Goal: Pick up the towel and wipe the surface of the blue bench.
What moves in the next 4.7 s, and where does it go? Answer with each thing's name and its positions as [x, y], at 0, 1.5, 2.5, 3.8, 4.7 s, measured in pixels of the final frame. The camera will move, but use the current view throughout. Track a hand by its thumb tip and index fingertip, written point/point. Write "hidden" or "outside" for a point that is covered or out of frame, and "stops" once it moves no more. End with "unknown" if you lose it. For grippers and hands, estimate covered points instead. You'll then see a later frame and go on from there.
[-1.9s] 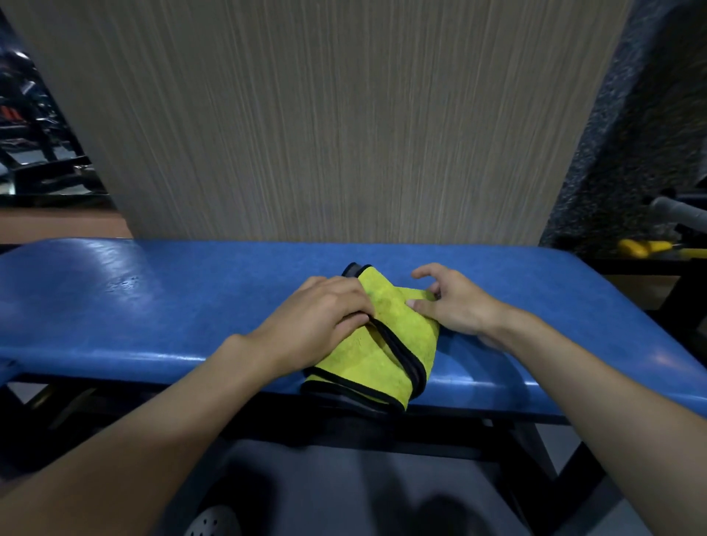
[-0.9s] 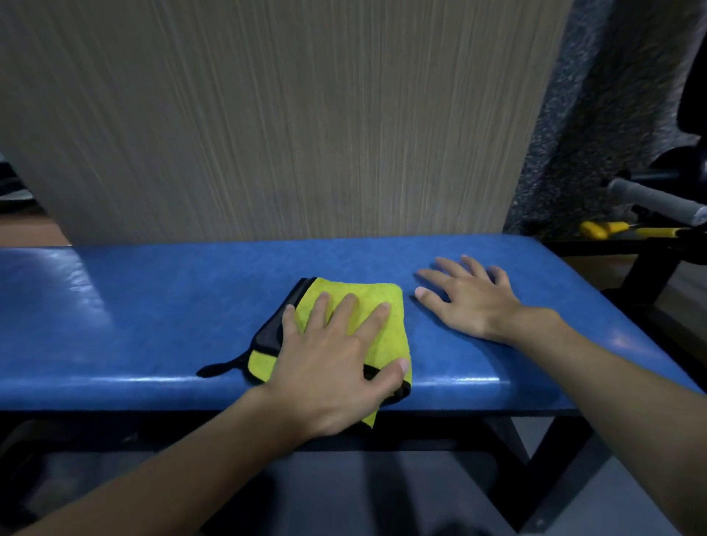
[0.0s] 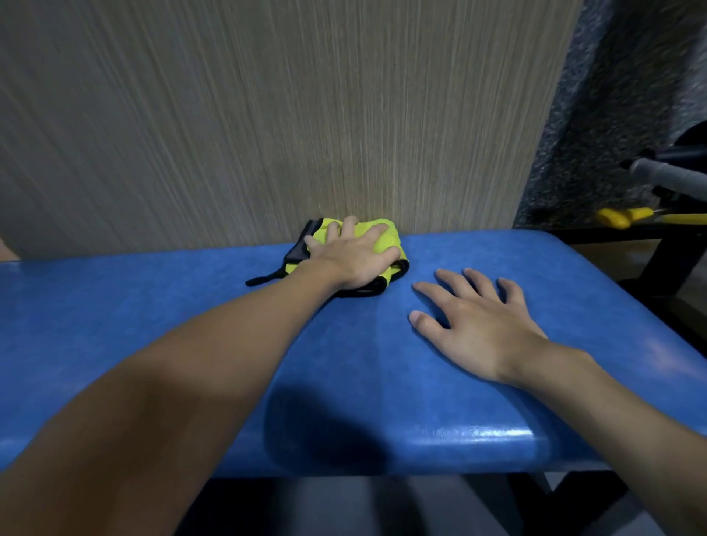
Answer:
yellow towel with black trim: [348, 254] [328, 306] [315, 351] [332, 258] [290, 397]
left hand: [395, 249]/[383, 225] [381, 304]/[373, 263] [376, 353]/[370, 297] [371, 251]/[363, 230] [349, 402]/[342, 324]
right hand: [414, 310]/[414, 282] [413, 300]/[412, 275] [412, 301]/[413, 276] [407, 308]/[408, 277] [401, 304]/[404, 290]

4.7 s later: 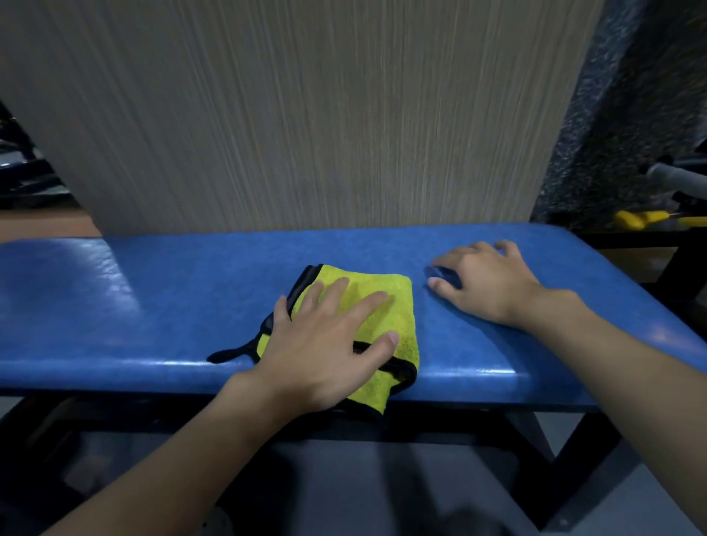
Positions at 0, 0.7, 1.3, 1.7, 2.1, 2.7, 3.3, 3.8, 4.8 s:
yellow towel with black trim: [345, 334] [359, 257] [360, 262] [346, 326] [346, 318] [361, 242] [330, 307] [319, 307] [316, 286]
left hand: [393, 334]/[384, 285] [395, 252]/[390, 230] [397, 260]/[389, 237] [395, 331]/[385, 284] [397, 309]/[387, 272] [393, 232]/[386, 216] [374, 302]/[373, 268] [361, 295]/[361, 264] [347, 277]/[350, 254]
right hand: [430, 276]/[431, 268] [428, 282]/[426, 261] [428, 281]/[424, 261] [429, 283]/[430, 264] [419, 281]/[419, 262] [421, 281]/[418, 260] [418, 278]/[423, 268] [399, 283]/[401, 264] [398, 283]/[400, 264]

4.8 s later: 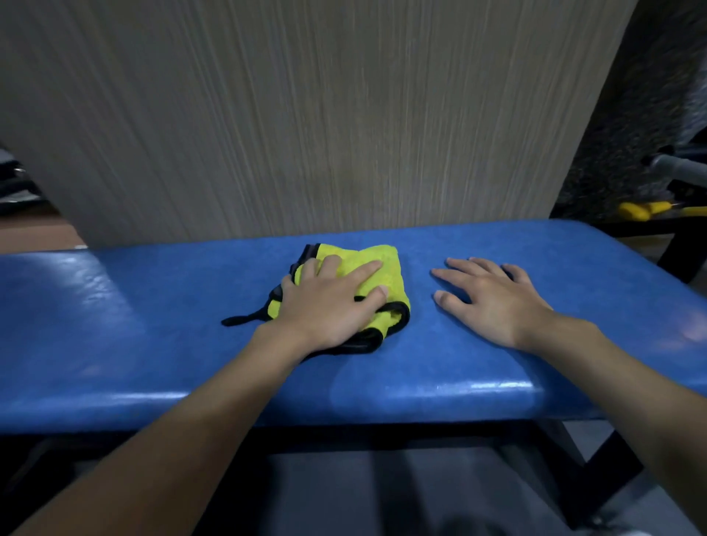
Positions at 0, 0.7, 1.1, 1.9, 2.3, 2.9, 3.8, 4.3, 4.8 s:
yellow towel with black trim: [345, 296] [324, 303] [330, 248] [291, 356] [295, 331] [315, 250] [275, 342] [299, 254] [285, 294]
left hand: [381, 285]/[377, 260] [364, 289]/[358, 261] [361, 236]/[354, 222] [337, 347]/[331, 301] [344, 313]/[334, 276] [344, 240]/[338, 226] [318, 328]/[319, 285] [328, 240]/[324, 225] [316, 283]/[318, 258]
right hand: [436, 290]/[431, 268] [410, 288]/[406, 267] [409, 289]/[406, 267] [410, 289]/[406, 269] [390, 288]/[389, 265] [393, 287]/[390, 263] [366, 291]/[364, 268] stops

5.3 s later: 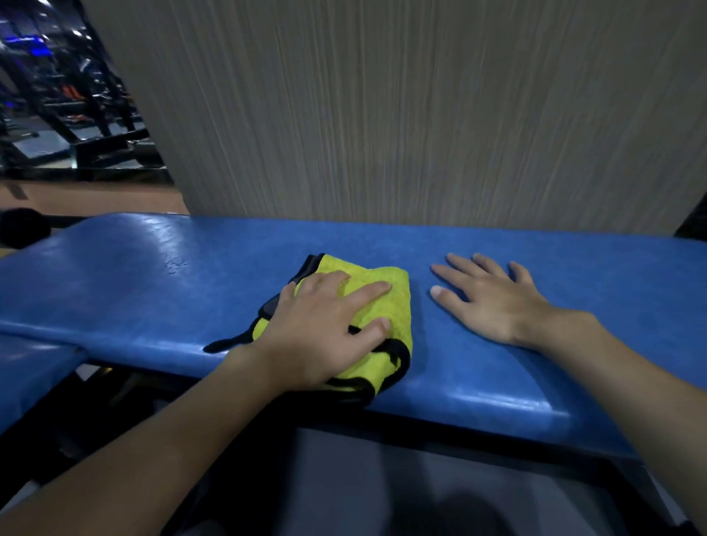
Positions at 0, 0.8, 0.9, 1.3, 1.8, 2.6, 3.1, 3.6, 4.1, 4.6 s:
yellow towel with black trim: [338, 325] [361, 247] [355, 260] [313, 337] [338, 271] [314, 307] [305, 313] [336, 239] [295, 305] [286, 304]
left hand: [382, 320]/[386, 277] [390, 238]/[388, 223] [387, 252]/[386, 234] [351, 336]/[360, 290] [372, 258]/[374, 237] [344, 296]/[352, 266] [355, 295]/[350, 265] [371, 223]/[365, 213] [336, 297]/[338, 264] [329, 291]/[332, 259]
right hand: [433, 285]/[432, 263] [434, 285]/[431, 263] [433, 286]/[431, 263] [424, 278]/[424, 261] [417, 284]/[417, 260] [416, 283]/[418, 262] [395, 279]/[396, 256] [397, 276]/[396, 255] [395, 278]/[396, 257] [374, 276]/[376, 255]

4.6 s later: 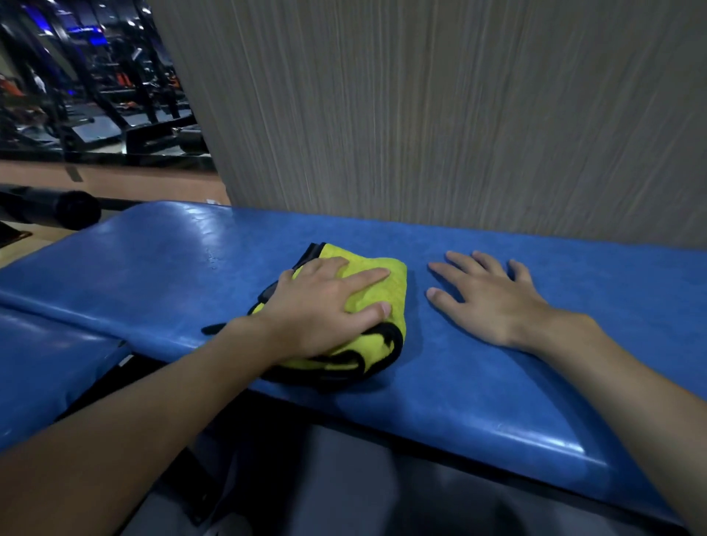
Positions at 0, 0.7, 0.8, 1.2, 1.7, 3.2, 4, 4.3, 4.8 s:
yellow towel with black trim: [334, 313] [367, 245] [362, 254] [312, 329] [336, 283] [300, 311] [331, 253] [288, 304] [269, 313]
left hand: [383, 304]/[383, 264] [403, 235]/[400, 216] [400, 245]/[399, 225] [351, 326]/[369, 278] [377, 269]/[382, 244] [334, 300]/[351, 265] [359, 242]/[364, 223] [317, 293]/[337, 262] [298, 299]/[320, 265]
right hand: [430, 287]/[430, 261] [433, 287]/[431, 259] [432, 286]/[431, 259] [430, 270]/[429, 256] [416, 272]/[423, 249] [400, 271]/[408, 251] [401, 270]/[406, 250] [400, 270]/[407, 251] [360, 268]/[368, 249]

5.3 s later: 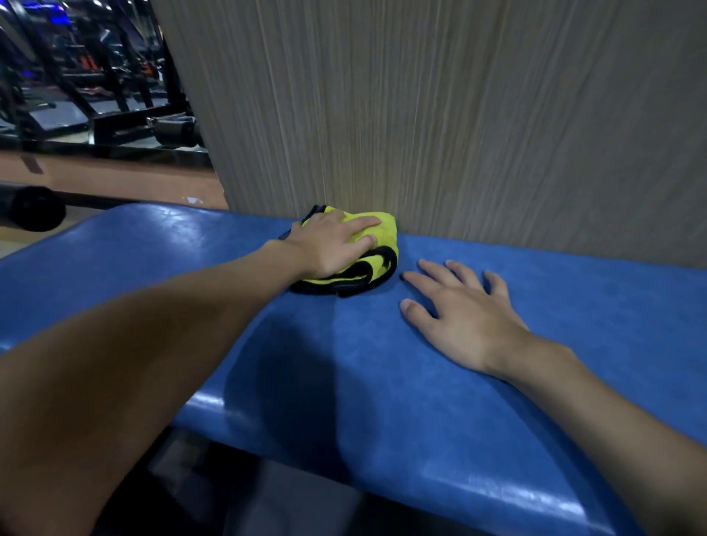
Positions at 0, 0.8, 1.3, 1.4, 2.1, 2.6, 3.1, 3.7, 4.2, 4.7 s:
yellow towel with black trim: [342, 250] [280, 347] [295, 319] [309, 296] [325, 267] [245, 370] [298, 281] [314, 257] [238, 352] [255, 316]
left hand: [374, 236]/[377, 220] [316, 338]/[338, 291] [352, 323]/[351, 275] [359, 299]/[361, 261] [370, 274]/[368, 241] [297, 397]/[318, 322] [341, 285]/[346, 249] [355, 261]/[355, 232] [288, 373]/[305, 306] [303, 318]/[313, 275]
right hand: [404, 297]/[402, 269] [408, 298]/[406, 274] [392, 293]/[395, 263] [394, 293]/[395, 262] [395, 293]/[396, 263] [392, 292]/[398, 267] [381, 290]/[384, 261] [380, 288]/[383, 262] [373, 285]/[379, 263] [354, 283]/[360, 257]

